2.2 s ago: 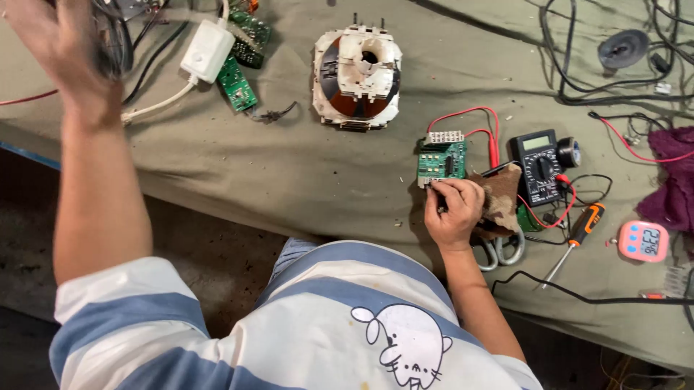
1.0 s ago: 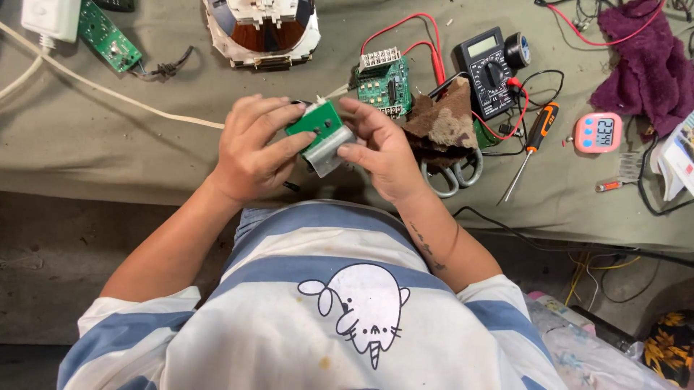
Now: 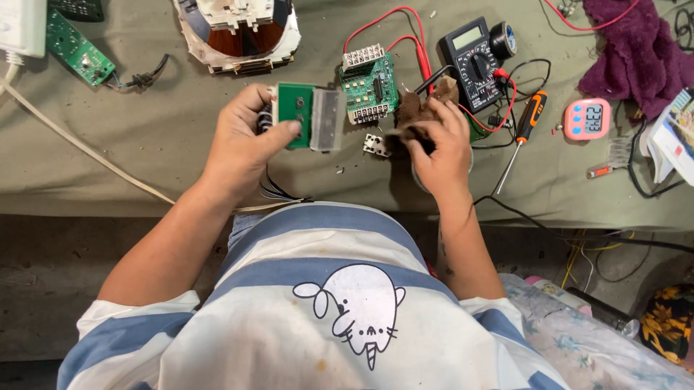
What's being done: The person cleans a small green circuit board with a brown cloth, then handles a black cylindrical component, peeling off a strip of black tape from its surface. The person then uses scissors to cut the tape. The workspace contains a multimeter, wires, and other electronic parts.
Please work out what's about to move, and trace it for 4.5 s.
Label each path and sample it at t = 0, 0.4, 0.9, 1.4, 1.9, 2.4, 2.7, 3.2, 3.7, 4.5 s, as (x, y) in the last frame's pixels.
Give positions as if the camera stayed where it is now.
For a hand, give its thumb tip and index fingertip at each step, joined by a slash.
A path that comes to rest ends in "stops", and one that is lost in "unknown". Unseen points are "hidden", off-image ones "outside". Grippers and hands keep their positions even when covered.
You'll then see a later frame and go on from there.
green circuit board with metal heat sink: (306, 117) (322, 120) (349, 134) (323, 132) (324, 139) (327, 135) (322, 140) (325, 132) (347, 151) (292, 138)
brown cloth: (421, 117) (373, 134) (390, 94) (373, 150) (371, 151) (374, 149) (371, 154) (360, 116) (358, 119) (338, 149)
left hand: (300, 123)/(287, 107) (318, 132)/(301, 95) (331, 144)/(323, 109) (302, 138)/(297, 107) (314, 146)/(307, 131) (316, 145)/(313, 125) (321, 146)/(317, 136) (322, 150)/(317, 125) (338, 169)/(336, 143) (289, 136)/(284, 127)
right hand: (411, 138)/(414, 124) (405, 109)/(378, 85) (399, 101)/(397, 82) (348, 153)/(361, 128) (343, 152)/(362, 147) (355, 147)/(367, 144) (344, 151)/(362, 148) (378, 139)/(376, 121) (385, 115)/(367, 83) (328, 139)/(326, 133)

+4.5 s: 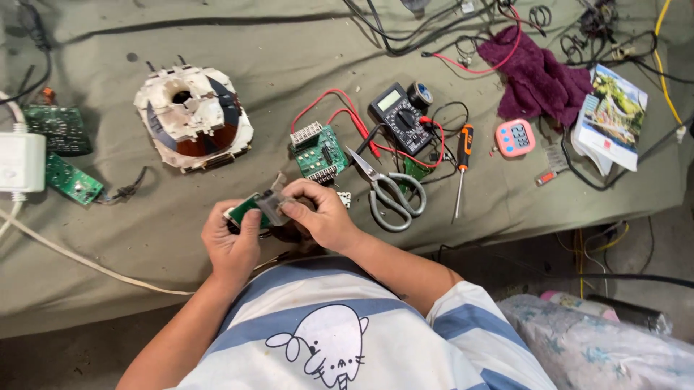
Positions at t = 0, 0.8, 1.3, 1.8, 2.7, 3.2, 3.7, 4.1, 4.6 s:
green circuit board with metal heat sink: (254, 210) (249, 219) (252, 218) (255, 215) (121, 217) hidden hidden hidden hidden
brown cloth: (291, 211) (289, 211) (290, 210) (289, 210) (300, 193) (414, 153) (388, 161) (381, 166) (384, 171)
narrow green and tan circuit board with black wires: (73, 180) (73, 180) (73, 180) (73, 180) (73, 180) (73, 180) (73, 180) (72, 182) (36, 207)
left hand: (253, 209)/(247, 203) (256, 208)/(252, 214) (255, 209)/(248, 216) (257, 206)/(247, 212) (94, 217)/(79, 215) unknown
right hand: (283, 204)/(282, 200) (280, 208)/(288, 210) (280, 206)/(287, 211) (281, 203)/(289, 209) (328, 184)/(328, 190) (463, 147)/(461, 146) (420, 150)/(422, 148) (403, 155)/(406, 151) (410, 157)/(411, 156)

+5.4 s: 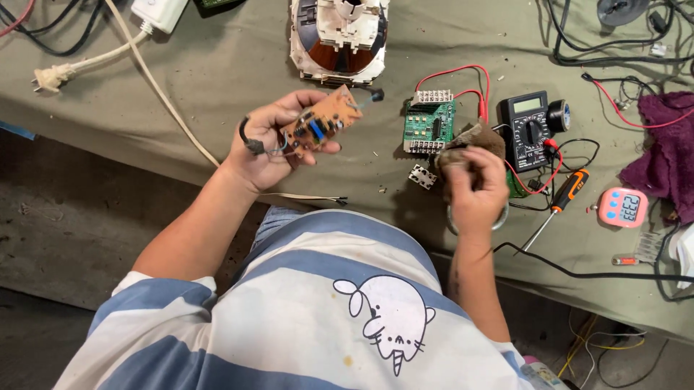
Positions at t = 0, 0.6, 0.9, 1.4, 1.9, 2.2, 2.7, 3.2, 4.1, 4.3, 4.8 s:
brown cloth: (475, 152) (468, 173) stops
narrow green and tan circuit board with black wires: (321, 120) (367, 159) (380, 165) (382, 160) (385, 153) stops
left hand: (294, 118)/(325, 100) (336, 156)/(357, 143) (362, 155)/(375, 138) (417, 150)/(424, 141) (421, 172)/(423, 167) (414, 172)/(421, 171) (414, 167)/(416, 166) (415, 162)/(417, 161) (410, 166)/(407, 161) stops
right hand: (455, 165)/(465, 158) (409, 168)/(411, 154) (393, 174)/(395, 160) (384, 182)/(386, 170) (423, 175)/(425, 166) (418, 170)/(417, 169) (419, 166)/(419, 166) (424, 160)/(421, 161) (418, 166)/(418, 165) (420, 163)/(417, 165) (415, 170)/(415, 168)

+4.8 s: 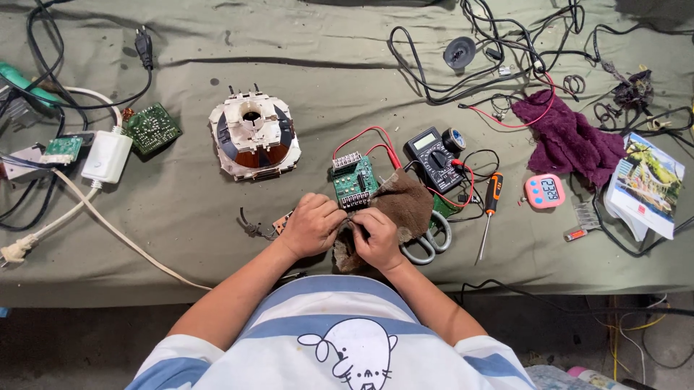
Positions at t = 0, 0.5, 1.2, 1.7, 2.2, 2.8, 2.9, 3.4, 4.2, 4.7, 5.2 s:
narrow green and tan circuit board with black wires: (285, 222) (278, 217) (265, 209) (265, 226) (265, 242) (245, 232) (241, 234) (245, 225) (279, 216) (293, 214) (286, 216)
left hand: (344, 219)/(339, 218) (296, 245)/(298, 238) (246, 206)/(245, 204) (220, 203)/(231, 201) (316, 219)/(317, 216) (324, 225)/(321, 222) (326, 224)/(323, 222) (323, 229)/(325, 221) (323, 229)/(326, 226) stops
right hand: (352, 222)/(351, 220) (356, 216)/(357, 217) (339, 220)/(339, 219) (320, 239)/(321, 235) (331, 224)/(329, 218) (333, 219)/(330, 224) (334, 218)/(331, 222) (339, 219)/(335, 223) (330, 223)/(331, 221) stops

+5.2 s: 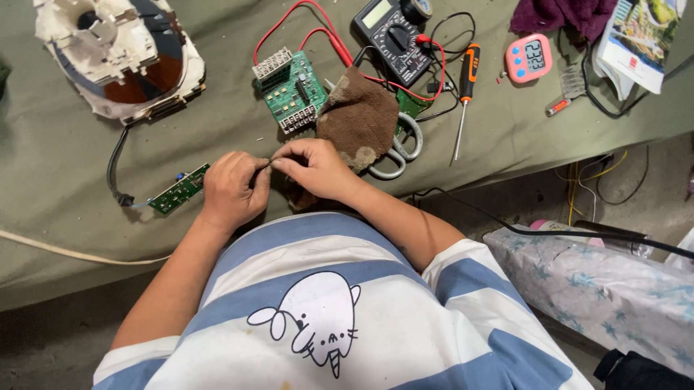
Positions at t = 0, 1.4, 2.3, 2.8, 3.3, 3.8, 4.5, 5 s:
narrow green and tan circuit board with black wires: (180, 190) (183, 188) (182, 191) (150, 214) (156, 215) (152, 217) (160, 213) (162, 211)
roll of black tape: (416, 7) (416, 7) outside (260, 150) (261, 161) (266, 159) (266, 159) (272, 156)
left hand: (270, 166)/(267, 166) (272, 173)/(269, 173) (269, 169)/(269, 173) (220, 176)/(245, 166) (257, 190)/(259, 183) (258, 190)/(252, 183) (263, 186)/(260, 175) (254, 188)/(261, 181)
right hand: (276, 163)/(273, 162) (276, 167)/(279, 174) outside (280, 168)/(294, 101) (276, 180)/(268, 130) (279, 181)/(280, 139) (287, 172)/(283, 149) (270, 188)/(267, 172)

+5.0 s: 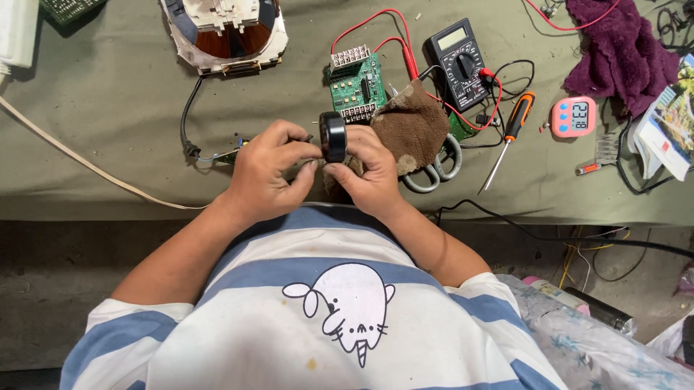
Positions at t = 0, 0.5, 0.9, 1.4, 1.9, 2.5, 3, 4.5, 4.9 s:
roll of black tape: (333, 136) (323, 138) (331, 141) (325, 139) (325, 142) (319, 140) (339, 134) (320, 145) (317, 151)
left hand: (312, 159)/(321, 155) (321, 157)/(320, 140) (321, 164)/(326, 147) (319, 160)/(323, 149) (307, 165)/(321, 157) (317, 164)/(316, 155) (312, 158)/(313, 136) (311, 166)/(315, 157) (307, 162)/(310, 167)
right hand: (325, 165)/(327, 149) (316, 174)/(310, 146) (323, 171)/(315, 146) (321, 172)/(316, 156) (324, 170)/(326, 152) (331, 166)/(330, 144) (364, 134)/(348, 136) (333, 164)/(332, 158) (327, 168)/(330, 129)

